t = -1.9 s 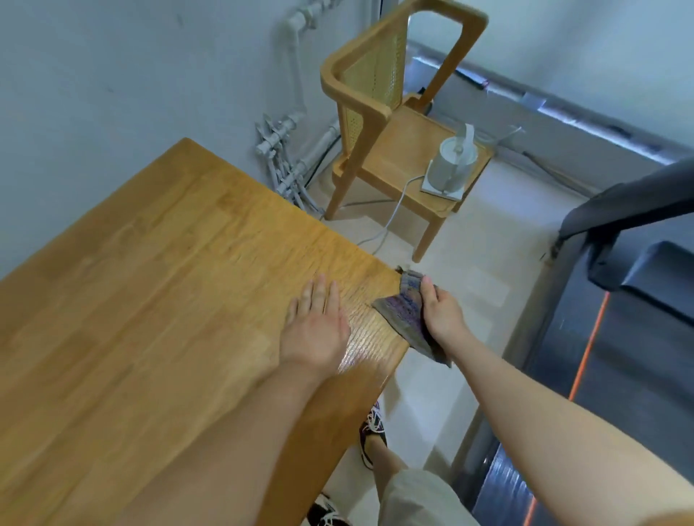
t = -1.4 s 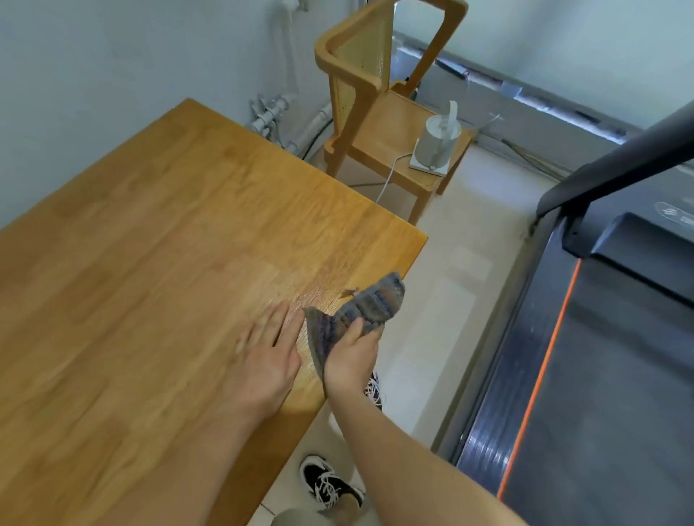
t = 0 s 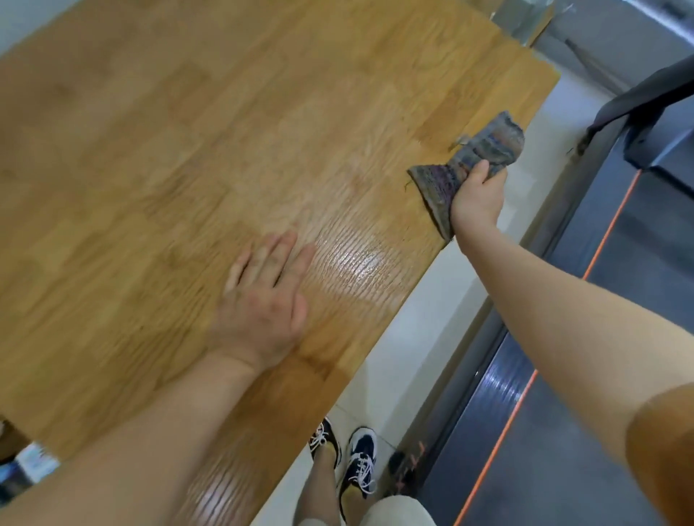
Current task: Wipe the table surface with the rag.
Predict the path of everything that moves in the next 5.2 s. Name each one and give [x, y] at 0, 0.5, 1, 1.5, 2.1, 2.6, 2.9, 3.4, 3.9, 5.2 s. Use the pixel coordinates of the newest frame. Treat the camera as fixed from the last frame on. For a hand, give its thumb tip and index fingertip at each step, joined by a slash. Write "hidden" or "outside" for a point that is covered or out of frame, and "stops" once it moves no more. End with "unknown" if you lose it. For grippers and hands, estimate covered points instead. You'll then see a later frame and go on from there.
striped gray rag: [466, 168] [373, 289] [357, 308] [223, 493] outside [107, 525] [180, 510] [95, 388] outside [3, 325]
left hand: [295, 291]/[305, 247] [295, 287]/[306, 242] [296, 289]/[305, 245] [210, 383]/[227, 348] outside outside/[108, 491] [138, 515]/[107, 495] [27, 403]/[34, 407] outside outside
right hand: [487, 162]/[493, 168] [380, 301]/[415, 287] [376, 309]/[400, 298] [252, 499]/[263, 468] outside outside/[106, 518] [134, 382]/[115, 343] [139, 344]/[112, 307] [137, 343]/[116, 308] [29, 242]/[9, 206]

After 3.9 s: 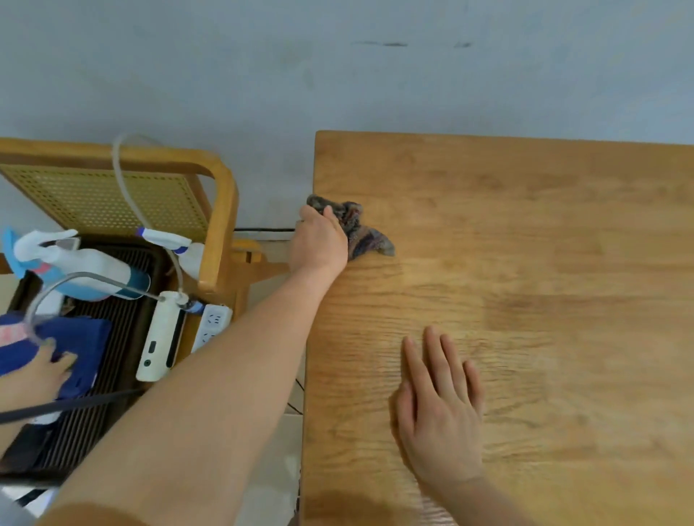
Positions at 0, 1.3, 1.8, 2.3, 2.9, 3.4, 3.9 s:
striped gray rag: [351, 228] [349, 284] [350, 505] [352, 449] [351, 269] [396, 259] [362, 174]
left hand: [323, 206]/[313, 219] [322, 263]/[318, 275] [317, 490]/[316, 493] [312, 430]/[302, 417] [324, 240]/[297, 230] [366, 269]/[371, 242] [386, 267]/[368, 239]
right hand: [407, 382]/[410, 341] [409, 256]/[415, 224] [405, 269]/[412, 234] [362, 378]/[354, 342] [358, 369]/[358, 332] [425, 331]/[406, 307] [364, 198]/[352, 171]

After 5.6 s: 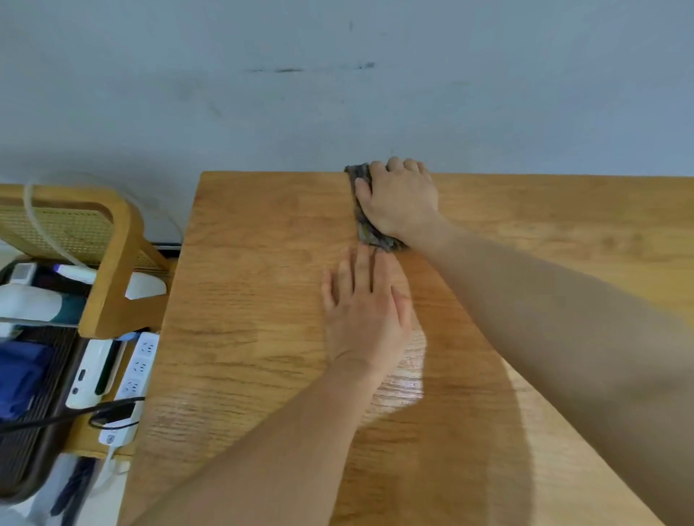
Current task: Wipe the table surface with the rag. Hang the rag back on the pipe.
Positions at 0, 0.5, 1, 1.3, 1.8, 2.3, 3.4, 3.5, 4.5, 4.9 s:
striped gray rag: [369, 212] [470, 214] [498, 215] [624, 217] outside outside outside outside outside outside
left hand: [394, 288]/[376, 249] [396, 284]/[375, 242] [394, 287]/[377, 249] [592, 272]/[559, 228] outside/[677, 256] outside unknown
right hand: [361, 177]/[378, 175] [483, 167]/[497, 176] [510, 168]/[515, 182] [655, 170]/[646, 184] outside outside outside outside outside outside

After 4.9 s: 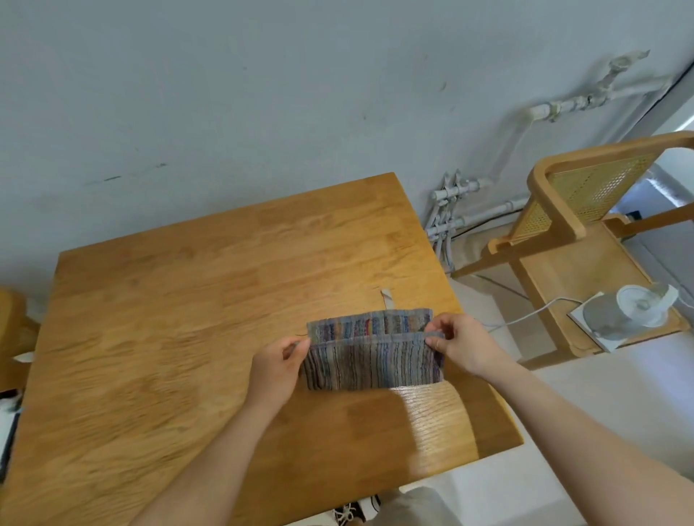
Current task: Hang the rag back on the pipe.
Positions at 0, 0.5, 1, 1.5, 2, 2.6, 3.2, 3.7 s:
striped gray rag: [373, 354] [372, 347] [403, 324] [576, 272] [670, 186] [581, 100] [546, 106] [543, 109]
left hand: [308, 338]/[308, 337] [321, 329]/[317, 312] [340, 321]/[335, 305] [486, 248]/[519, 249] [612, 184]/[620, 145] [544, 115]/[541, 90] [516, 118]/[518, 105] [512, 123]/[506, 120]
right hand: [427, 342]/[429, 340] [421, 320]/[418, 305] [468, 316]/[472, 315] [644, 241]/[656, 260] outside [623, 67]/[621, 67] [582, 79]/[579, 79] [576, 89]/[572, 89]

